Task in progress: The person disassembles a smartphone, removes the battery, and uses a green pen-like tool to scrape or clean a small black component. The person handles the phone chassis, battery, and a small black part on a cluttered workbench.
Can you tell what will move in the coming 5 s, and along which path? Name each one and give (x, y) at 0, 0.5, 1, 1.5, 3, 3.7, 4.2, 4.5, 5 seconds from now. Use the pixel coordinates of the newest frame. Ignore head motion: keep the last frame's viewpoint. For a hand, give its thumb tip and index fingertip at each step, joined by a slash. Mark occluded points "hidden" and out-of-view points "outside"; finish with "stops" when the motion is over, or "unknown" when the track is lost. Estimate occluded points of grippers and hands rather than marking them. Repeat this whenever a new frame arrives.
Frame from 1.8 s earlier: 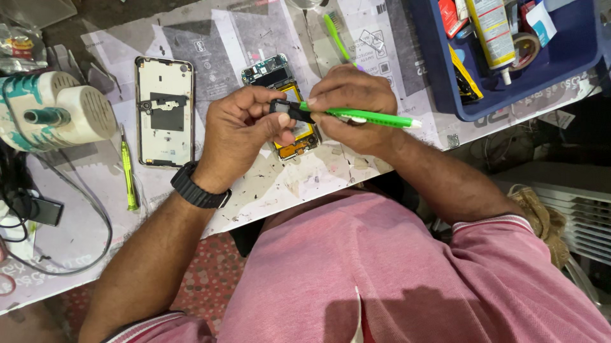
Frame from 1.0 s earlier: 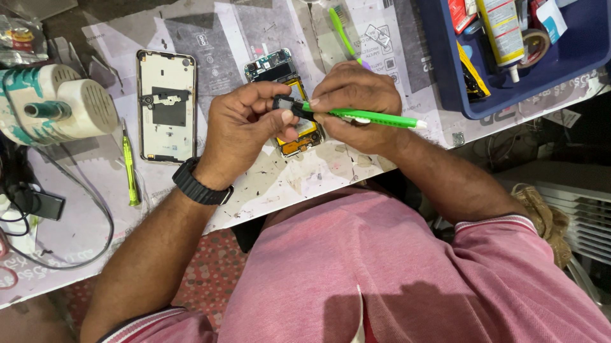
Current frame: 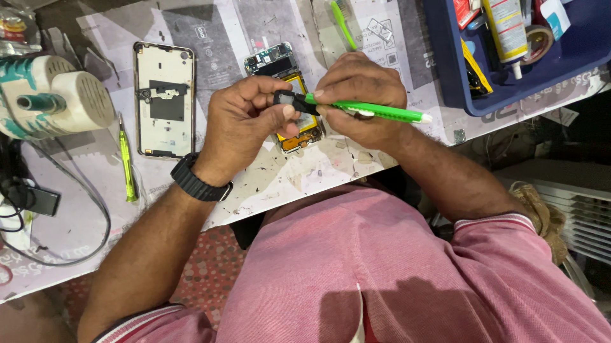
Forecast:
green utility knife: (367, 109) (382, 99) (379, 100) (379, 99) (378, 99) (378, 100) (380, 98) (382, 96) (379, 101)
small black phone speaker module: (295, 102) (306, 98) stops
left hand: (286, 107)/(289, 88) (294, 103)/(296, 83) stops
right hand: (319, 109)/(320, 98) (330, 99)/(337, 87) (326, 102)/(335, 89) (328, 102)/(331, 90) (326, 99)/(329, 86) (326, 99)/(331, 87) (331, 98)/(336, 86) (332, 97)/(337, 85) (329, 100)/(332, 89)

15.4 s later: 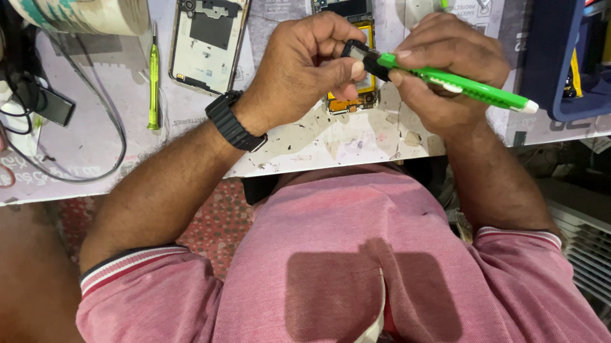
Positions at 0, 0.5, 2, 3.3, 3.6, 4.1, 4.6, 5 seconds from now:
green utility knife: (453, 82) (455, 79) (438, 87) (453, 85) (454, 84) (454, 83) (457, 83) (452, 87)
small black phone speaker module: (367, 60) (367, 61) (353, 64) (367, 62) stops
left hand: (357, 65)/(363, 42) (358, 65)/(365, 42) (343, 68)/(350, 49) (357, 64)/(365, 42) (358, 64)/(363, 43) (359, 66)/(367, 44) (358, 68)/(366, 46) (358, 68)/(365, 50)
right hand: (395, 68)/(403, 55) (393, 67)/(404, 53) (385, 80)/(394, 65) (393, 73)/(404, 59) (392, 73)/(403, 59) (393, 72)/(404, 60) (394, 71)/(404, 59) (390, 75)/(399, 59)

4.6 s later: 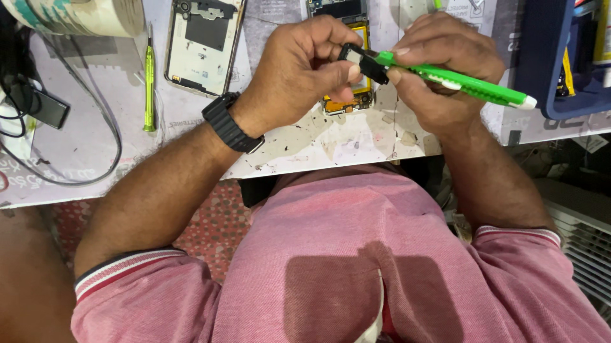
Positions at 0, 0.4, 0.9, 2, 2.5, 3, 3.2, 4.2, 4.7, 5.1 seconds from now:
green utility knife: (453, 80) (448, 84) (443, 69) (440, 73) (442, 75) (441, 76) (441, 78) (454, 69) (465, 64) (465, 74)
right hand: (390, 70)/(399, 57) (385, 73)/(394, 57) (380, 58)/(393, 41) (382, 65)/(390, 47) (381, 63)/(392, 46) (382, 65)/(391, 46) (381, 66)/(389, 50) (389, 64)/(399, 47) (402, 54)/(418, 36) (400, 61)/(408, 47)

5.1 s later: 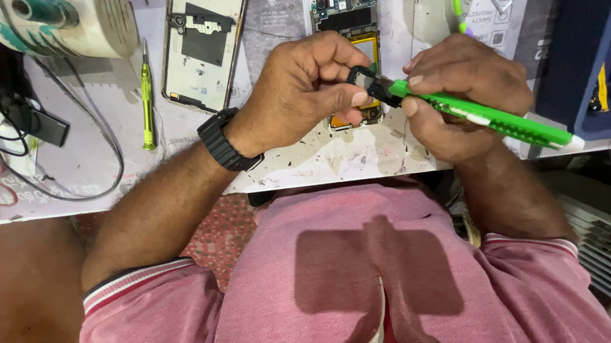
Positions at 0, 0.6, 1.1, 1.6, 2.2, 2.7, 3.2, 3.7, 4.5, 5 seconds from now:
green utility knife: (480, 114) (475, 108) (478, 107) (474, 107) (472, 106) (475, 106) (473, 108) (456, 114) stops
left hand: (361, 90)/(367, 71) (360, 89)/(365, 72) (360, 91)/(365, 71) (362, 91)/(366, 74) (359, 92)/(364, 73) (362, 93)/(364, 72) (362, 93)/(364, 72) (361, 99)/(368, 84) (361, 97)/(366, 80) (359, 97)/(364, 80)
right hand: (410, 93)/(419, 82) (400, 95)/(412, 81) (405, 91)/(414, 78) (401, 92)/(412, 77) (399, 94)/(410, 79) (400, 93)/(413, 79) (401, 94)/(411, 80) (389, 100)/(400, 86) (388, 97)/(399, 83) (388, 95)/(400, 83)

